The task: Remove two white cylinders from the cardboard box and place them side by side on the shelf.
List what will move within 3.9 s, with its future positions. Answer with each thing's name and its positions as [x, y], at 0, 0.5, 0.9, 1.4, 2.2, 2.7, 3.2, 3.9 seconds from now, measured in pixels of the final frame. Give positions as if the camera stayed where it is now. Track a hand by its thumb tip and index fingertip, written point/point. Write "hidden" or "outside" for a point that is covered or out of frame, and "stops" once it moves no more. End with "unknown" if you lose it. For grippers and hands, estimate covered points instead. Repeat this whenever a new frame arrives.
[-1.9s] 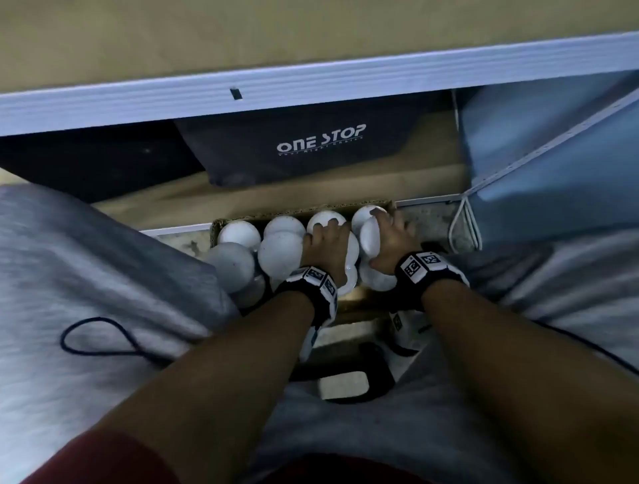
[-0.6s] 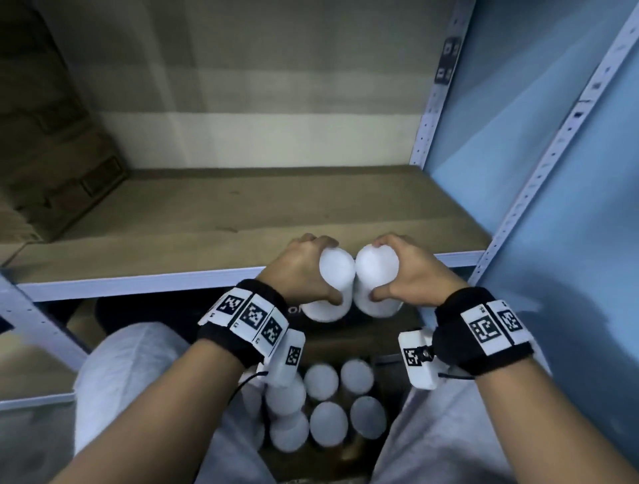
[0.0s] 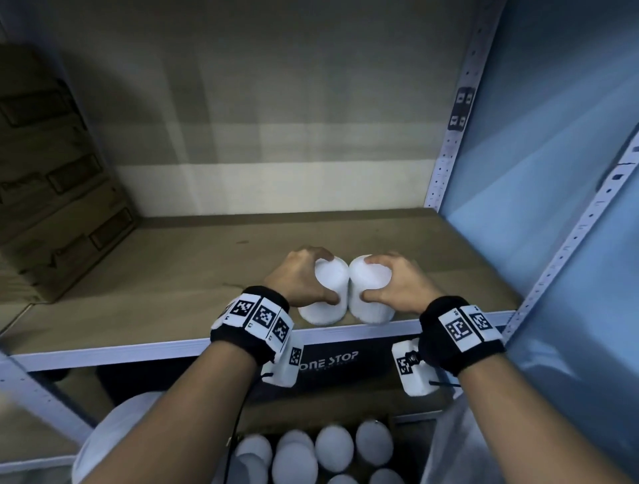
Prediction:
white cylinder: [327, 290] [328, 288] [327, 288] [336, 275] [377, 225] [385, 210] [377, 211] [377, 211]
white cylinder: [369, 288] [368, 284] [369, 285] [374, 275] [404, 223] [409, 207] [413, 211] [413, 211]
left hand: [339, 297]/[334, 258] [339, 300]/[332, 258] [318, 289]/[324, 278] [326, 273]/[332, 268] [372, 219]/[376, 216] [381, 204]/[383, 203] [375, 212]/[372, 197] [309, 320]/[307, 293]
right hand: [359, 298]/[363, 261] [358, 293]/[366, 257] [377, 284]/[371, 276] [381, 272]/[376, 263] [409, 221]/[405, 215] [415, 205]/[412, 200] [420, 218]/[417, 209] [351, 313]/[350, 296]

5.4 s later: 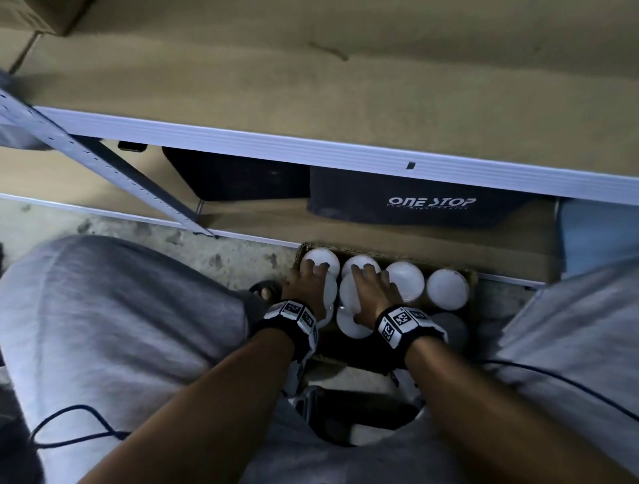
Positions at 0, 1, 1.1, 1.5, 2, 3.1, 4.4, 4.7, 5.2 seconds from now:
white cylinder: [323, 292] [373, 227] [385, 208] [432, 80] [440, 72] [461, 9] outside outside outside
white cylinder: [352, 293] [454, 247] [484, 230] [550, 89] [533, 84] [533, 22] outside outside outside
left hand: [325, 314]/[324, 266] [380, 280]/[406, 169] [396, 262]/[434, 132] [490, 99]/outside [501, 77]/outside outside outside outside [565, 150]/[588, 85]
right hand: [350, 315]/[353, 266] [462, 310]/[448, 197] [491, 299]/[480, 163] [561, 126]/outside [543, 93]/outside outside outside outside [626, 163]/[632, 130]

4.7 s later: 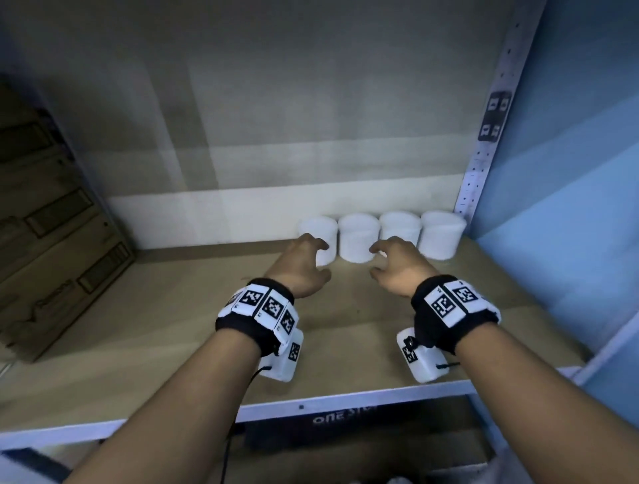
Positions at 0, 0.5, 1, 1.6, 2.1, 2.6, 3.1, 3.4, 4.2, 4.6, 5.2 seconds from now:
white cylinder: outside outside outside outside outside outside [358, 477] [324, 414] [283, 359] [279, 367] [281, 353]
white cylinder: outside outside outside outside outside outside [415, 472] [393, 403] [339, 349] [340, 353] [333, 344]
left hand: [329, 269]/[326, 243] [369, 391]/[368, 350] outside outside outside outside outside/[369, 415] [336, 438]/[336, 339] [297, 366]/[288, 312] [288, 348]/[291, 319] [279, 349]/[281, 334]
right hand: [372, 269]/[371, 247] [407, 388]/[404, 365] outside outside outside outside outside/[397, 419] [386, 448]/[374, 348] [323, 364]/[329, 314] [339, 347]/[338, 323] [340, 349]/[333, 330]

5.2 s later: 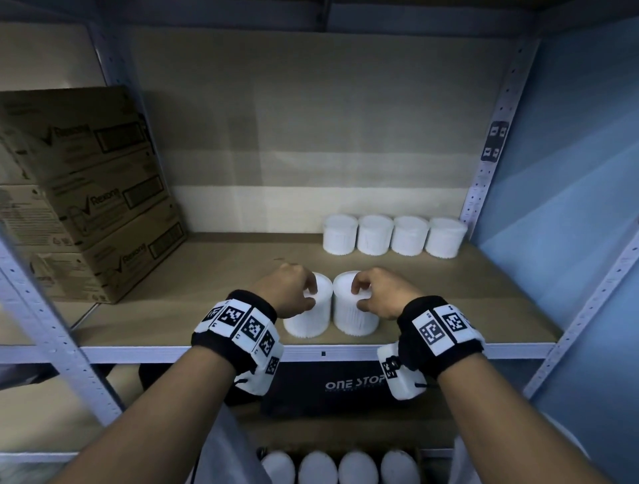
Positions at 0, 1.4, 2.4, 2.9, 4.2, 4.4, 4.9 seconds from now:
white cylinder: [313, 305] [270, 243] [267, 235] stops
white cylinder: [353, 302] [297, 240] [303, 235] stops
white cylinder: outside outside outside outside outside outside [309, 443]
white cylinder: outside outside outside outside outside outside [344, 439]
left hand: [313, 298]/[314, 290] [265, 233]/[268, 231] [280, 265]/[279, 246] [280, 397]/[279, 374] outside outside/[291, 479] [316, 467]/[316, 411]
right hand: [359, 303]/[354, 291] [300, 234]/[296, 228] [316, 271]/[313, 256] [313, 382]/[313, 374] outside outside/[319, 481] [341, 467]/[341, 408]

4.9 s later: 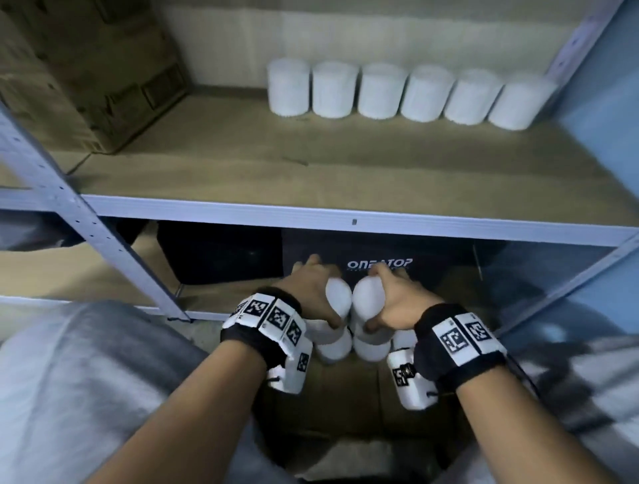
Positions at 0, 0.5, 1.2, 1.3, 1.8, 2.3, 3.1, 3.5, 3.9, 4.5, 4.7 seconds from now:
white cylinder: [332, 306] [369, 192] [375, 159] [375, 158] [378, 159] [422, 141] [482, 121] [494, 119] [485, 117] stops
white cylinder: [369, 306] [440, 186] [430, 163] [433, 161] [432, 164] [468, 147] [520, 127] [533, 123] [540, 123] stops
left hand: [339, 327]/[340, 280] [385, 195]/[381, 148] [390, 168]/[381, 130] [385, 164]/[381, 125] [368, 154]/[378, 149] [419, 131]/[428, 127] [483, 109]/[489, 106] [497, 106]/[502, 103] [495, 111]/[505, 87] [440, 252]/[447, 242] [428, 275]/[445, 265]
right hand: [365, 329]/[368, 279] [421, 207]/[429, 150] [413, 177]/[427, 137] [419, 176]/[429, 133] [445, 165]/[429, 150] [482, 146]/[469, 134] [534, 123]/[526, 113] [551, 114]/[541, 105] [545, 132]/[545, 112] [461, 284]/[459, 274] [439, 316]/[435, 307]

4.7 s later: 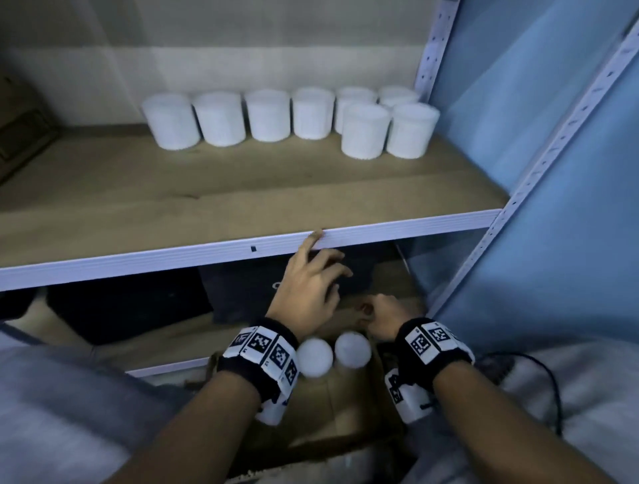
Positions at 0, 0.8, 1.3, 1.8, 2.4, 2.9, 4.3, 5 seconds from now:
white cylinder: [315, 357] [322, 357] [321, 355] [312, 333] [270, 276] [245, 184] [266, 167] [276, 132]
white cylinder: [352, 349] [345, 348] [347, 348] [345, 331] [343, 271] [323, 174] [312, 166] [315, 134]
left hand: [335, 286]/[348, 273] [329, 379]/[322, 340] [322, 379]/[320, 341] [317, 355]/[309, 308] [280, 293]/[280, 226] [259, 190]/[250, 137] [260, 164]/[266, 153] [271, 126]/[276, 118]
right hand: [359, 322]/[356, 313] [346, 366]/[349, 333] [339, 367]/[351, 333] [337, 352]/[354, 310] [329, 291]/[337, 235] [307, 184]/[322, 142] [317, 158]/[315, 153] [324, 125]/[321, 123]

